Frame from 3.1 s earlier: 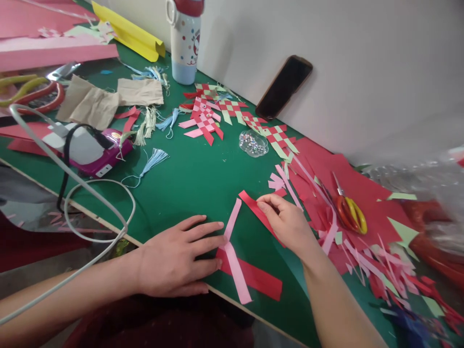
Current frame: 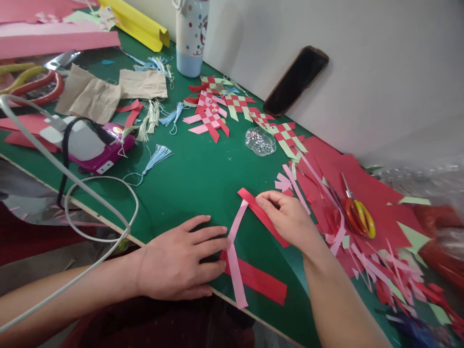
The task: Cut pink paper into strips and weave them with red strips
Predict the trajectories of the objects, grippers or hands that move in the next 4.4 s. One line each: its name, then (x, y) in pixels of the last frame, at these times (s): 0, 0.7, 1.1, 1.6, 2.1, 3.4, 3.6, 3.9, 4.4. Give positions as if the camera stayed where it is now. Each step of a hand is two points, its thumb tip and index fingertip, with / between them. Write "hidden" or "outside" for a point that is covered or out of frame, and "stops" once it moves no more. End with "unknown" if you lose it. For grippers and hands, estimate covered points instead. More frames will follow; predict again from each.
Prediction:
folded pink paper strip: (231, 246) (233, 246) (231, 248) (235, 239) (238, 231) stops
folded red paper strip: (263, 217) (257, 236) (254, 256) (240, 240) (235, 243) (245, 260) stops
right hand: (257, 198)/(255, 206) (248, 221)/(249, 228) (246, 240)/(245, 248) (240, 260)/(234, 248) (245, 248)/(240, 251) (246, 233)/(243, 243) (245, 233)/(243, 243) (254, 232)/(251, 232) (242, 280)/(237, 256)

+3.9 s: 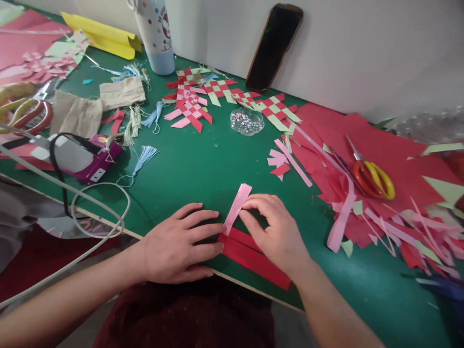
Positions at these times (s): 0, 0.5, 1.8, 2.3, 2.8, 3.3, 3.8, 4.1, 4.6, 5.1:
folded pink paper strip: (236, 209) (234, 211) (232, 226) (232, 230) (233, 230) (233, 229) (233, 231) (238, 229) (246, 244) (245, 246)
folded red paper strip: (251, 244) (240, 241) (258, 273) (256, 270) (255, 270) (261, 274) (258, 277) (252, 262) (282, 254) (292, 253)
folded red paper strip: (255, 267) (255, 267) (231, 282) (229, 281) (229, 280) (224, 278) (231, 284) (248, 268) (293, 281) (285, 275)
folded red paper strip: (257, 259) (257, 259) hidden hidden hidden hidden hidden hidden hidden (283, 260)
left hand: (214, 271)/(224, 250) (213, 271)/(224, 251) (211, 276)/(226, 262) (214, 285)/(215, 275) (216, 277)/(217, 274) (213, 278)/(220, 270) (225, 276)/(227, 270) (232, 257)/(235, 261) (261, 244)/(256, 243) (274, 255)/(261, 240)
right hand: (246, 211)/(243, 212) (240, 259)/(234, 237) (233, 295)/(232, 269) (235, 291)/(231, 270) (240, 287)/(230, 270) (234, 289)/(223, 267) (253, 292)/(230, 273) (265, 263)/(238, 250) (269, 245)/(267, 255) (275, 234)/(263, 240)

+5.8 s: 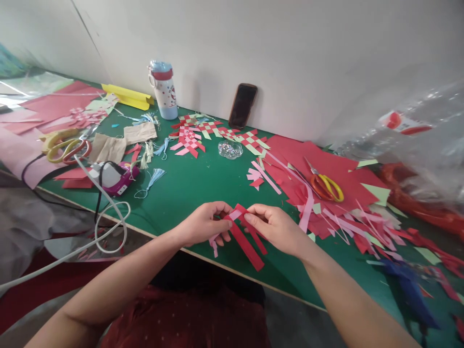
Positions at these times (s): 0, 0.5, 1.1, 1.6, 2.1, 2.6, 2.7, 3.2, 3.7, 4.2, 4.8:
folded pink paper strip: (216, 239) (214, 240) (212, 241) (213, 238) (202, 243) (223, 224) (223, 225) (223, 223) (224, 224) (216, 231) (217, 235)
folded red paper strip: (252, 229) (253, 228) (243, 222) (248, 225) (250, 228) (246, 236) (249, 239) (237, 229) (233, 226) (240, 230) (241, 231)
folded red paper strip: (247, 247) (244, 248) (240, 244) (251, 243) (250, 246) (247, 251) (243, 247) (241, 244) (235, 240) (231, 236) (232, 236)
left hand: (240, 225)/(235, 221) (238, 213)/(230, 220) (233, 209)/(224, 218) (233, 208)/(230, 207) (225, 219)/(223, 209) (217, 253)/(224, 239) (217, 252)/(223, 238) (218, 251)/(225, 236) (218, 251)/(225, 236) (214, 256)/(217, 237) (220, 269)/(220, 245)
right hand: (243, 215)/(245, 224) (242, 214)/(241, 226) (232, 215)/(233, 223) (232, 221)/(232, 226) (233, 228)/(234, 232) (229, 236)/(235, 237) (239, 235)/(244, 233) (229, 217)/(219, 216) (230, 223)/(225, 213) (236, 245)/(230, 233) (238, 245)/(233, 233)

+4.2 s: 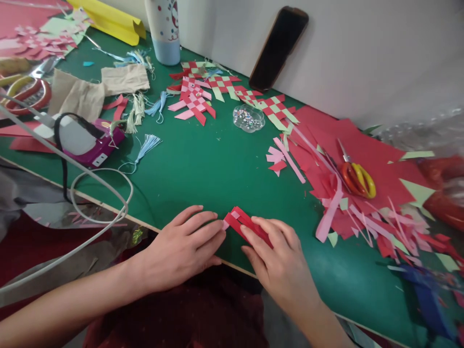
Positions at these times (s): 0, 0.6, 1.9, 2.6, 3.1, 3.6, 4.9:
folded pink paper strip: (225, 225) (226, 229) (212, 261) (219, 257) (224, 288) (259, 243) (250, 204)
folded red paper strip: (255, 225) (256, 226) (247, 216) (269, 229) (263, 269) (269, 254) (255, 234)
folded red paper strip: (243, 231) (244, 232) (245, 225) (244, 226) (238, 269) (251, 251) (246, 240)
left hand: (222, 257)/(227, 233) (227, 270)/(229, 241) (229, 239)/(239, 225) (208, 235)/(238, 221) (223, 273)/(231, 264) (239, 240)/(244, 224) (220, 245)/(232, 230)
right hand: (249, 243)/(243, 227) (252, 243)/(246, 227) (256, 230)/(249, 218) (234, 260)/(244, 221) (254, 282)/(238, 267) (288, 252)/(280, 231) (251, 249)/(246, 232)

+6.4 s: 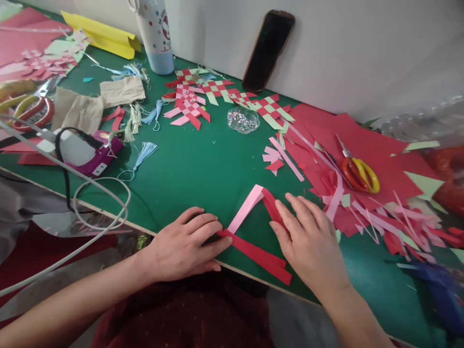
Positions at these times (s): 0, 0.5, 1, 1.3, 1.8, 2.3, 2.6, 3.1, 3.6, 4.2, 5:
folded red paper strip: (272, 207) (285, 217) (285, 217) (285, 217) (285, 217) (266, 191) (277, 200) (288, 215) (288, 215) (288, 215) (299, 213)
folded red paper strip: (256, 257) (241, 245) (246, 241) (246, 240) (239, 242) (255, 260) (260, 260) (239, 240) (237, 242) (254, 255) (262, 259)
folded red paper strip: (268, 209) (278, 217) (278, 217) (278, 217) (278, 217) (280, 231) (282, 240) (279, 214) stops
left hand: (222, 262)/(230, 239) (215, 255)/(221, 235) (217, 253)/(225, 230) (218, 257)/(229, 231) (221, 266)/(230, 239) (222, 263)/(228, 240) (221, 264)/(229, 239) (224, 266)/(237, 237) (219, 269)/(235, 234) (215, 271)/(236, 239) (215, 272)/(229, 239)
right hand: (273, 222)/(272, 204) (249, 253)/(244, 241) (254, 252)/(240, 245) (253, 254)/(239, 247) (249, 247)/(242, 235) (236, 226)/(225, 215) (263, 198)/(261, 183) (245, 264)/(234, 243) (250, 266)/(237, 248) (278, 265)/(267, 250) (302, 192)/(298, 184)

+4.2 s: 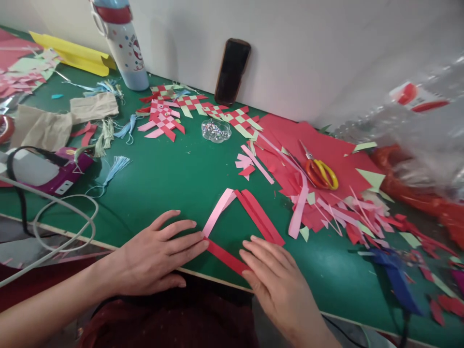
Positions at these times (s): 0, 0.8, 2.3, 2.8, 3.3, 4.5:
folded pink paper strip: (218, 213) (216, 211) (216, 211) (216, 211) (215, 207) (212, 225)
folded red paper strip: (264, 217) (269, 213) (259, 181) (259, 181) hidden hidden
folded red paper strip: (255, 217) (255, 217) (259, 215) (255, 215) (253, 206) (265, 231)
left hand: (189, 282)/(209, 245) (188, 283)/(203, 246) (189, 273)/(204, 247) (195, 282)/(206, 248) (206, 241)/(207, 248) (202, 232)/(208, 234)
right hand: (248, 266)/(239, 252) (269, 194)/(266, 186) (251, 199)/(251, 200) (246, 199)/(244, 200) (232, 184)/(232, 182) (230, 187)/(230, 183)

